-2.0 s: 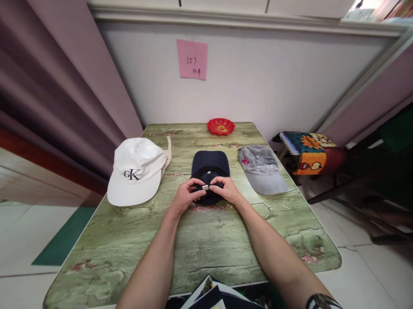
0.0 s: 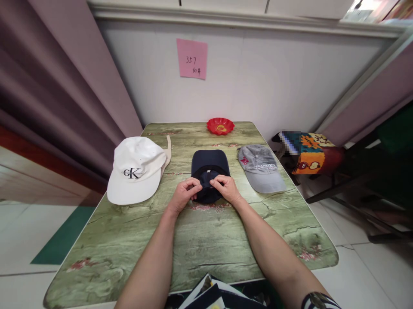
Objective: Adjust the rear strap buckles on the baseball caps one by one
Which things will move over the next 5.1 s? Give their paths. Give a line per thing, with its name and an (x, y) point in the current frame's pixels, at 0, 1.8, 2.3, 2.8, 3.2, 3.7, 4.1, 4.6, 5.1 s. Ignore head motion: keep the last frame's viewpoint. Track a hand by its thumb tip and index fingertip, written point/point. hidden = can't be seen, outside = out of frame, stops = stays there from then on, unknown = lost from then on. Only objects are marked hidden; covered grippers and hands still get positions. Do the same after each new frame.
navy blue baseball cap: (210, 175) (203, 178) (210, 180) (217, 183) (204, 193) (204, 189) (205, 192) (195, 180) (257, 131)
left hand: (202, 186)/(199, 191) (185, 177)/(187, 173) (184, 183)/(200, 185) (200, 186)/(210, 184) (178, 177)/(194, 174) (181, 179)/(191, 175) (182, 178)/(194, 175) (176, 175)/(186, 170) (189, 173)/(202, 172)
right hand: (211, 182)/(214, 189) (224, 173)/(221, 170) unknown

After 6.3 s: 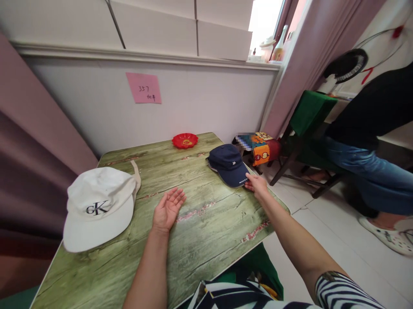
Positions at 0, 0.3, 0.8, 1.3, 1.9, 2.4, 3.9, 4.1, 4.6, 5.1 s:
white CK baseball cap: (99, 208) (99, 208) (99, 208) (99, 208) (99, 208) (105, 207) (186, 203) (193, 211) stops
left hand: (168, 194)/(176, 189) (168, 193)/(176, 189) (168, 194)/(176, 189) (169, 195)/(176, 191) (138, 187)/(129, 185) (90, 191)/(86, 194) (146, 201)/(166, 184) (157, 198)/(173, 183) (153, 201)/(173, 187) (159, 196)/(179, 186)
right hand: (245, 174)/(247, 176) (245, 177)/(244, 182) (236, 174)/(239, 176) (238, 182)/(238, 186) (198, 183)/(199, 187) (196, 182)/(198, 186) (204, 177)/(188, 184) (207, 177)/(190, 184) (203, 178)/(189, 183) (202, 178)/(189, 182)

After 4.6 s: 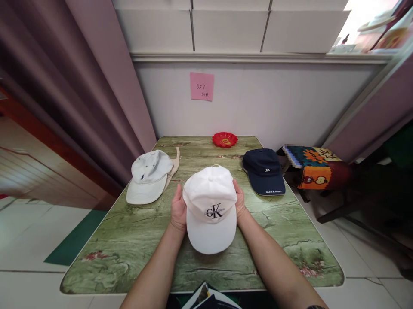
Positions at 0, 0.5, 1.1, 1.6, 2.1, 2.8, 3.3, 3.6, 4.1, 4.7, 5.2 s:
white CK baseball cap: (210, 209) (211, 207) (210, 203) (200, 196) (219, 184) (208, 179) stops
left hand: (182, 185)/(201, 179) (187, 183)/(207, 180) (184, 181)/(201, 179) (181, 169)/(179, 166) (209, 171)/(209, 171) (186, 179)/(189, 176) (202, 177)/(199, 172) (195, 177)/(200, 176) (203, 179)/(201, 176) (202, 176)/(201, 174) (200, 174)/(198, 174)
right hand: (231, 180)/(216, 180) (231, 180)/(217, 180) (229, 178)/(216, 177) (223, 189)/(219, 183) (229, 180)/(230, 178) (232, 181)/(226, 175) (218, 185)/(216, 180) (219, 187)/(213, 179) (204, 183)/(211, 184) (218, 171)/(217, 172) (223, 174)/(225, 175)

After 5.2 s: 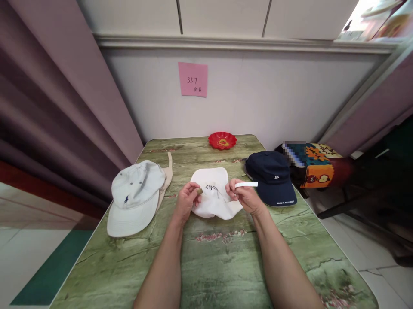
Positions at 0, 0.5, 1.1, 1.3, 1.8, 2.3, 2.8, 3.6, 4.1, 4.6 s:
left hand: (201, 189)/(198, 188) (208, 190)/(204, 191) (212, 194)/(212, 188) (210, 191)/(211, 186) (202, 189)/(201, 183) (202, 188)/(200, 187) stops
right hand: (230, 191)/(233, 190) (206, 195)/(209, 194) (213, 189)/(215, 194) (219, 183)/(215, 186) (214, 187)/(212, 190) (212, 190)/(211, 191) (213, 189)/(213, 188) (212, 191)/(211, 190) stops

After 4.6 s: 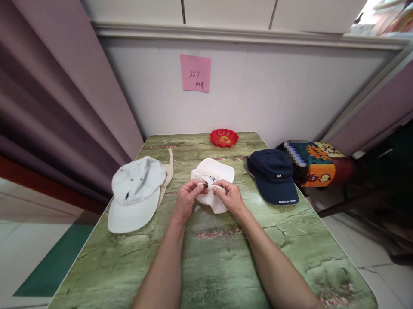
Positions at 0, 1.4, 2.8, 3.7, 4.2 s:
left hand: (204, 186)/(204, 185) (198, 181)/(196, 183) (210, 183)/(205, 186) (217, 189)/(212, 188) (214, 187)/(214, 176)
right hand: (214, 189)/(211, 189) (232, 179)/(227, 183) (227, 183)/(223, 185) (217, 188)/(216, 186) (218, 188)/(217, 187)

